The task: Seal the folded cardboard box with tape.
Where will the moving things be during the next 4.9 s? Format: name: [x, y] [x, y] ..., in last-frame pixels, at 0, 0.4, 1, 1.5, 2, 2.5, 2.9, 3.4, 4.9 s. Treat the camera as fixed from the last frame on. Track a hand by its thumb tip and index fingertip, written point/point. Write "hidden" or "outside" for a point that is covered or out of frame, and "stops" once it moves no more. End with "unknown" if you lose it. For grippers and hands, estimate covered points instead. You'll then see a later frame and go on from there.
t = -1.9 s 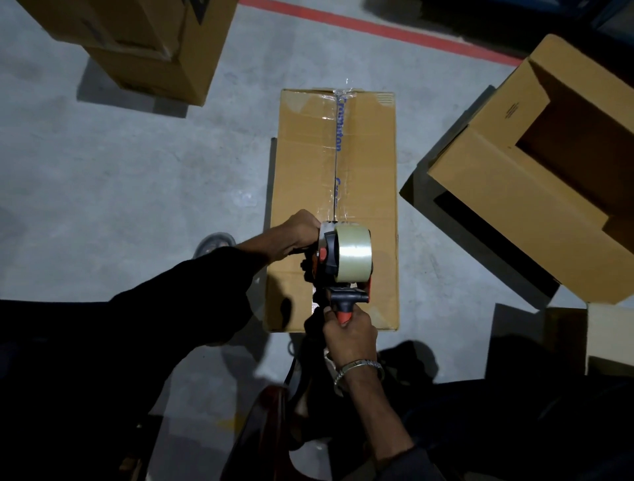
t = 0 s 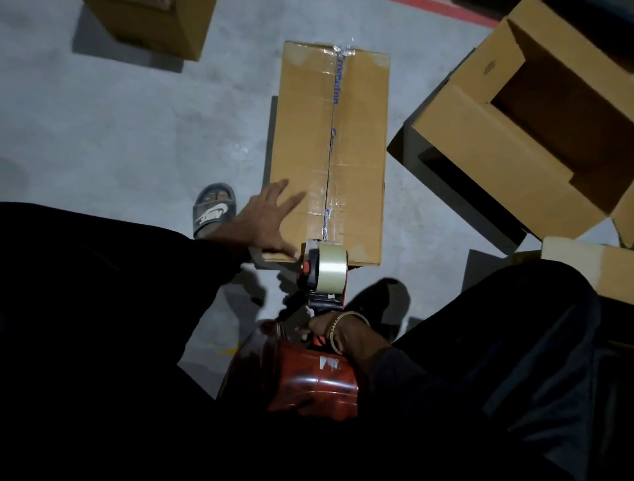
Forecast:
red and black tape dispenser: hidden [329, 254] [352, 238] [345, 235] [383, 237] [424, 239] [427, 174] [408, 188] [324, 160]
long taped cardboard box: [330, 154] [330, 154] [330, 154] [330, 154] [330, 154] [330, 154] [330, 154] [347, 122] [360, 155]

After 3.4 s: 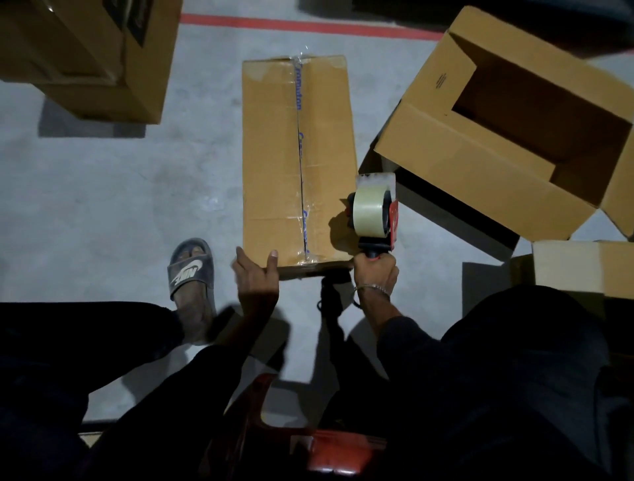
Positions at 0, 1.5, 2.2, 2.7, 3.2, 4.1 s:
red and black tape dispenser: [374, 217] [262, 216] [224, 224] [234, 255] [237, 259] [244, 255]
long taped cardboard box: [301, 161] [317, 187] stops
left hand: [272, 254]/[239, 248] [224, 219]/[242, 242] [188, 231]/[192, 230] [184, 222]/[184, 220] [200, 227]/[193, 220] [194, 238]/[206, 218]
right hand: [360, 257]/[362, 262] [241, 266]/[245, 286] [221, 273]/[235, 287] [256, 286]/[265, 288] [257, 287]/[267, 288] [261, 286]/[270, 289]

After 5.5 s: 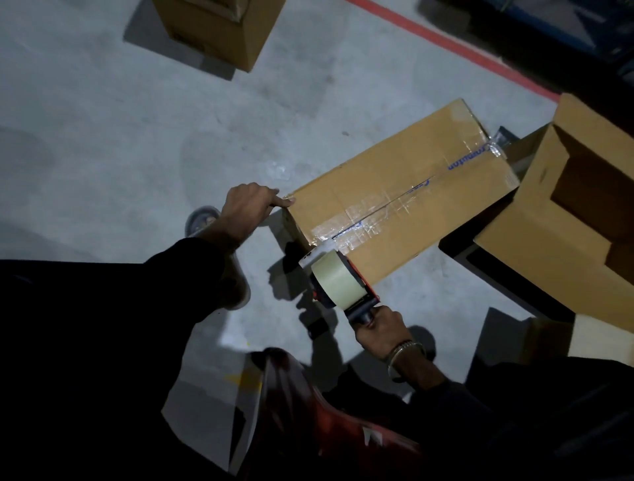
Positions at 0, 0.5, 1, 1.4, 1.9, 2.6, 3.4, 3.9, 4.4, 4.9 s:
red and black tape dispenser: [339, 284] [357, 303] [367, 314] [375, 317] [366, 310] [367, 312] [367, 308] [384, 331] [434, 297] [443, 221]
left hand: [277, 201]/[289, 197] [306, 242]/[310, 221] [326, 264]/[334, 245] [326, 266]/[334, 245] [327, 266]/[334, 247] [335, 286]/[336, 244] [335, 282]/[336, 244] [348, 289]/[335, 244] [370, 288]/[333, 240] [368, 290]/[341, 252]
right hand: [359, 325]/[369, 336] [374, 347]/[378, 357] [391, 358]/[394, 373] [388, 361]/[393, 375] [360, 356]/[361, 369] [357, 353]/[354, 364] [342, 340]/[343, 351] [357, 349]/[360, 358] [411, 305]/[406, 312] [420, 257]/[421, 263]

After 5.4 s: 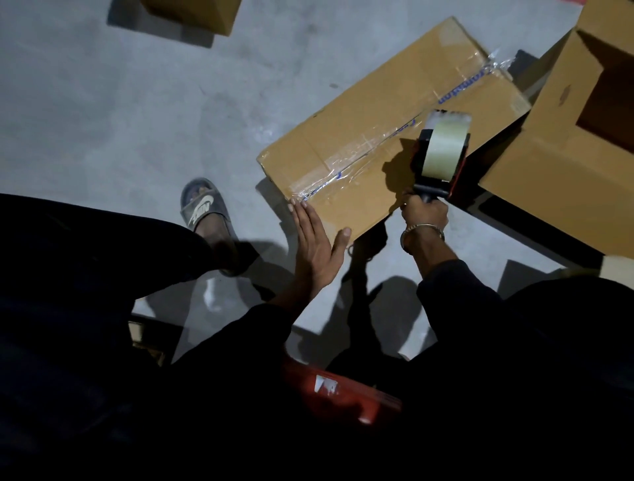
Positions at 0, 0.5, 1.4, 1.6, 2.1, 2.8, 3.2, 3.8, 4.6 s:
red and black tape dispenser: [442, 157] [434, 166] [304, 159] [365, 118] [412, 98] [493, 161] [527, 167] [544, 150] [494, 155]
long taped cardboard box: [392, 136] [389, 140] [307, 154] [304, 150] [303, 150] [318, 187] stops
left hand: [344, 225]/[302, 205] [264, 139]/[257, 146] [224, 181]/[192, 167] [227, 181]/[195, 165] [245, 181]/[216, 154] [338, 226]/[332, 197] [438, 154]/[445, 197] [468, 147]/[463, 162] [448, 167]/[437, 174]
right hand: [404, 196]/[406, 202] [386, 206]/[392, 209] [304, 197]/[310, 203] [377, 161]/[388, 160] [415, 141]/[426, 141] [448, 214]/[447, 206] [465, 228]/[473, 215] [477, 200]/[481, 180] [452, 214]/[441, 201]

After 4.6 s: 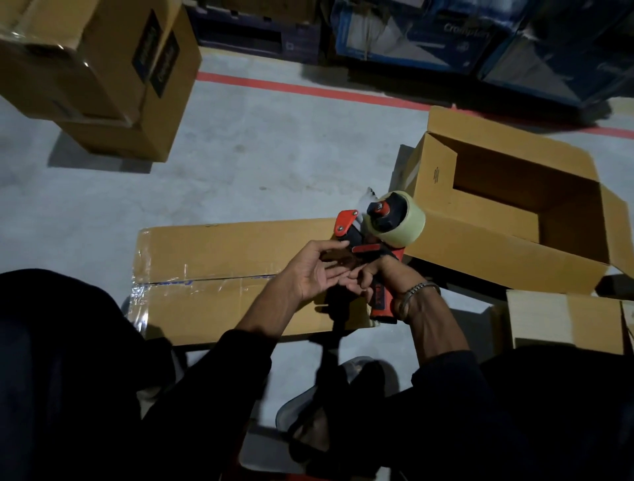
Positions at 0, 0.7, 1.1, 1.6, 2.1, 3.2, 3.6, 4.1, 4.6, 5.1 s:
red and black tape dispenser: [379, 236] [396, 247] [390, 247] [387, 247] [389, 247] [387, 245] [386, 242] [378, 241] [390, 231] [390, 213]
left hand: [352, 249]/[350, 252] [363, 256]/[357, 252] [352, 252]/[351, 254] [359, 250]/[351, 255] [360, 263]/[352, 260] [363, 253]/[360, 259] [354, 258]/[352, 260] [348, 264]/[344, 261] [356, 239]/[354, 244] [357, 245]/[360, 242]
right hand: [363, 287]/[350, 279] [376, 283]/[366, 274] [376, 281]/[366, 271] [371, 286]/[359, 277] [374, 281]/[364, 273] [370, 277]/[364, 268] [362, 284]/[356, 277] [360, 294]/[350, 288] [373, 283]/[367, 277] [384, 273]/[377, 270]

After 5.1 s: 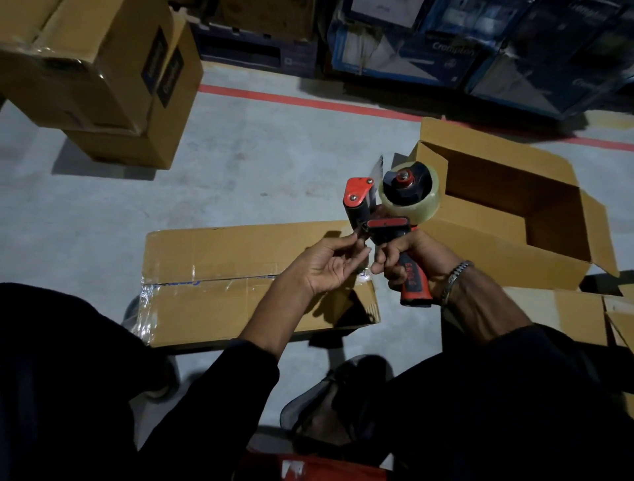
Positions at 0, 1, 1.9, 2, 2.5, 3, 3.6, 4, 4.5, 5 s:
red and black tape dispenser: [392, 211] [402, 217] [399, 203] [399, 202] [399, 226] [361, 265] [362, 261] [356, 263] [370, 242] [401, 228]
left hand: [361, 242]/[363, 240] [364, 244]/[367, 241] [353, 231]/[358, 236] [359, 227]/[360, 236] [355, 208]/[359, 210] [351, 209]/[351, 206] [350, 217]/[346, 216] [355, 212]/[355, 211] [357, 212]/[357, 209] [357, 201]/[355, 202]
right hand: [388, 266]/[382, 262] [395, 260]/[390, 256] [406, 265]/[400, 261] [405, 263]/[399, 261] [374, 274]/[371, 278] [352, 304]/[354, 313] [355, 299]/[357, 310] [350, 302]/[359, 312] [357, 276]/[358, 288] [390, 274]/[381, 279]

